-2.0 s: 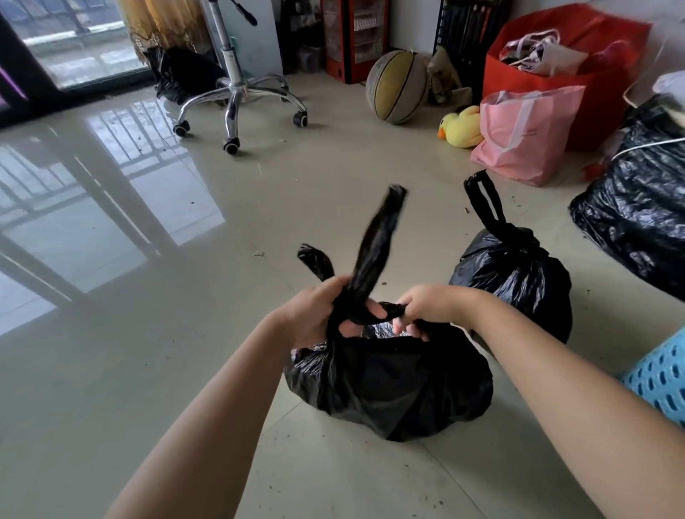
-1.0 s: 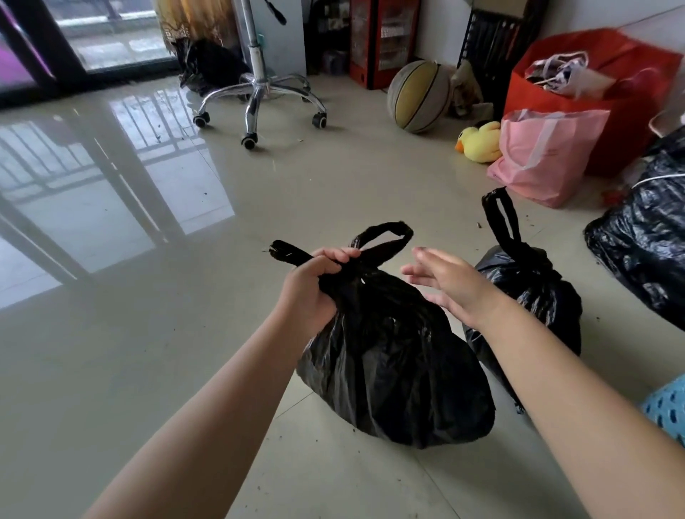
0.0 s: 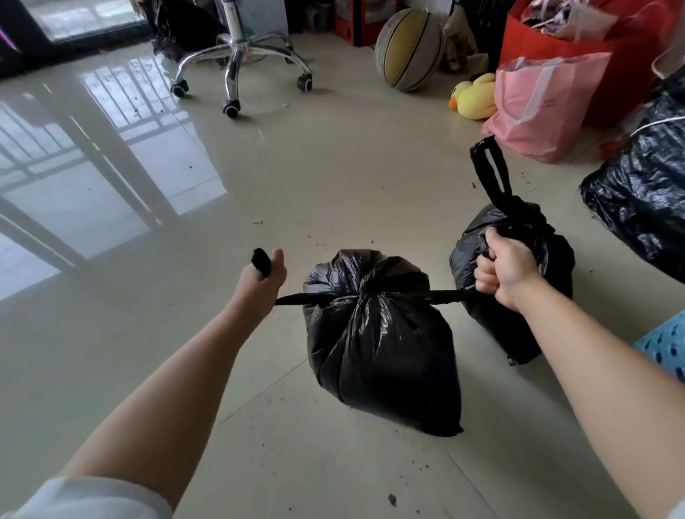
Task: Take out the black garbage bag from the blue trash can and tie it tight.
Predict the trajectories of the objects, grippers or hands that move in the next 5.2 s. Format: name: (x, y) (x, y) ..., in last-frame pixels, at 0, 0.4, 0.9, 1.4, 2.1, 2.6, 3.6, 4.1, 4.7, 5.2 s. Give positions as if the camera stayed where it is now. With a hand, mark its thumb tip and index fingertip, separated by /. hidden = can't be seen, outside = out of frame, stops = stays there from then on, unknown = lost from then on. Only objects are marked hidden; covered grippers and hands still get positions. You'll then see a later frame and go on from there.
black garbage bag: (382, 340) (375, 347) (375, 343) (386, 354) (377, 363) (386, 374) (401, 386) (364, 397) (397, 350) (386, 327)
left hand: (278, 251)/(270, 281) (263, 258)/(260, 285) (286, 257)/(306, 267) (321, 306)/(332, 287) (365, 294)/(366, 257) (397, 301)/(360, 291) (369, 295)/(378, 295) (400, 286)/(407, 327) (358, 254)/(381, 274) (359, 311)/(355, 300)
right hand: (488, 224)/(499, 253) (498, 248)/(502, 268) (448, 255)/(431, 265) (428, 278)/(431, 280) (411, 277)/(412, 286) (432, 242)/(428, 248) (419, 301)/(444, 309) (418, 274)/(441, 279) (417, 254)/(439, 280) (424, 320)/(431, 331)

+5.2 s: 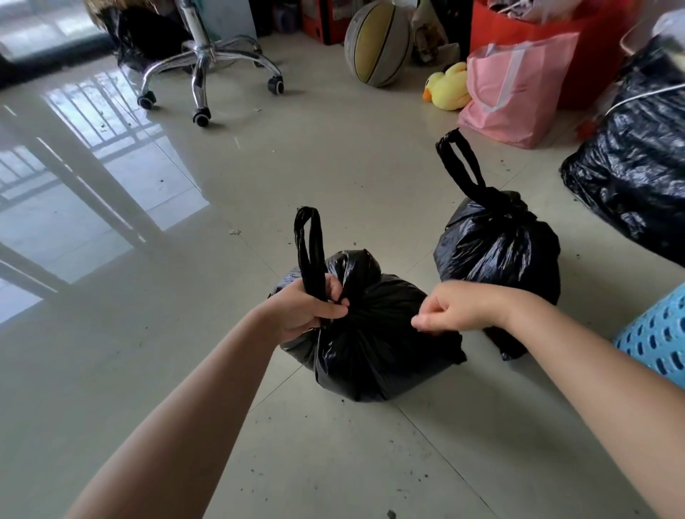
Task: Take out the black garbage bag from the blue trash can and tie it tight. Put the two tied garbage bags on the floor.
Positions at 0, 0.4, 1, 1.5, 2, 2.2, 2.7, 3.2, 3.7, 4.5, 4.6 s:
black garbage bag: (369, 334) (390, 398) (366, 387) (365, 394) (372, 399) (370, 394) (361, 390) (394, 358) (363, 333) (360, 89) hidden
black garbage bag: (499, 257) (499, 257) (499, 257) (499, 257) (499, 257) (499, 257) (499, 257) (499, 257) (499, 257) (630, 1) hidden
left hand: (339, 320)/(333, 309) (346, 332)/(332, 312) (326, 304)/(331, 294) (339, 326)/(335, 315) (349, 299)/(345, 313) (280, 252)/(294, 289) (269, 288)/(269, 318) (316, 260)/(318, 276) (349, 141)/(335, 166) outside outside
right hand: (408, 323)/(417, 334) (392, 325)/(365, 307) (384, 313)/(370, 308) (380, 343)/(382, 338) (375, 317)/(376, 316) (377, 308)/(383, 306) (395, 345)/(396, 341) (433, 298)/(436, 295) (435, 153)/(463, 114) outside unknown

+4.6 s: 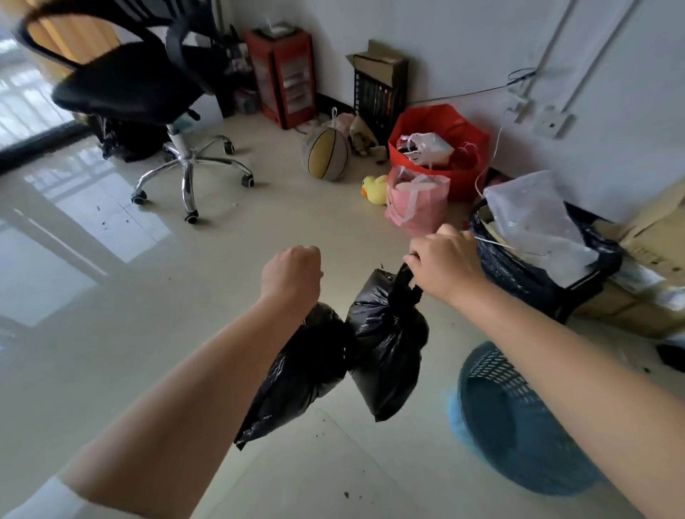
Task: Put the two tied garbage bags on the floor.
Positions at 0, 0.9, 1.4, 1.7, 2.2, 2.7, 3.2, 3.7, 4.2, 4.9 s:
black garbage bag: (302, 369) outside hidden hidden hidden hidden hidden hidden hidden hidden

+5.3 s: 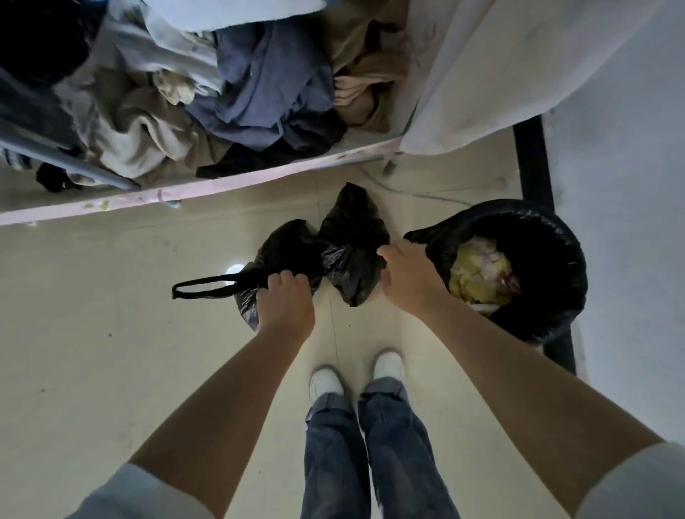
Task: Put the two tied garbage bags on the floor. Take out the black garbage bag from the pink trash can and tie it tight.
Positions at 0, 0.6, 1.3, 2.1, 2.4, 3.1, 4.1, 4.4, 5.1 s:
black garbage bag: (503, 270) (503, 270) (500, 275) (504, 268) (510, 274) (502, 257) (535, 269) (579, 271) (210, 459)
left hand: (301, 296)/(295, 280) (473, 344)/(470, 318) (496, 345)/(475, 331) (501, 303)/(484, 298) (496, 339)/(485, 319) (427, 263)/(436, 254) (587, 189)/(609, 218) (497, 298)/(531, 299) outside
right hand: (384, 267)/(377, 246) (528, 364)/(525, 332) (517, 341)/(512, 331) (497, 352)/(515, 344) (533, 325)/(534, 336) (625, 301)/(624, 299) outside unknown

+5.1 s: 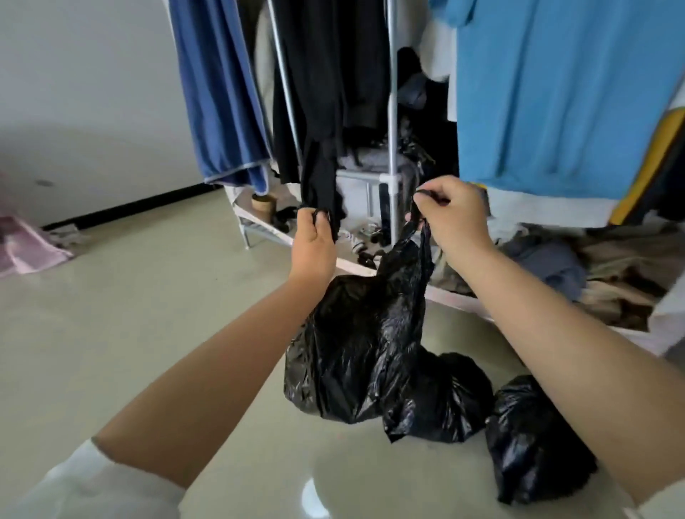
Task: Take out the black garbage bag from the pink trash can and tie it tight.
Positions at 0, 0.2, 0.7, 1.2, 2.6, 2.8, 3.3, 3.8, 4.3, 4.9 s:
black garbage bag: (355, 345) (305, 393) (300, 456) (323, 427) (298, 441) (300, 441) (310, 438) (304, 434) (299, 444) (305, 440)
left hand: (317, 212)/(329, 224) (269, 272)/(274, 284) (289, 416)/(295, 363) (270, 352)/(275, 370) (265, 385)/(271, 403) (250, 379)/(276, 388) (294, 413)/(289, 404) (265, 388)/(269, 378) (266, 404)/(256, 400) (225, 379)/(236, 403)
right hand: (419, 193)/(410, 192) (354, 254)/(347, 252) (332, 405)/(349, 352) (374, 360)/(363, 357) (291, 383)/(295, 389) (286, 402)/(298, 417) (314, 385)/(306, 388) (298, 385)/(292, 386) (312, 358)/(301, 381) (341, 352)/(339, 364)

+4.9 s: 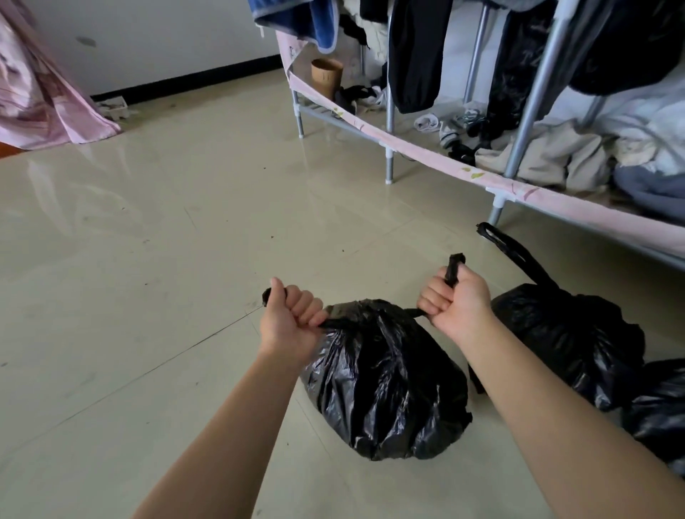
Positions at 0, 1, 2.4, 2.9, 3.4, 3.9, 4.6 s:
black garbage bag: (385, 380) (399, 402) (412, 406) (390, 423) (391, 418) (393, 418) (393, 430)
left hand: (273, 274)/(288, 310) (222, 339)/(246, 334) (353, 340)/(369, 358) (358, 346)/(364, 366) (417, 361)/(359, 351) (379, 345)/(373, 356) (409, 386)/(367, 379)
right hand: (448, 263)/(449, 280) (495, 291)/(470, 294) (453, 303)/(449, 324) (414, 319)/(412, 329) (447, 315)/(444, 326) (470, 327)/(467, 329) (478, 310)/(480, 309)

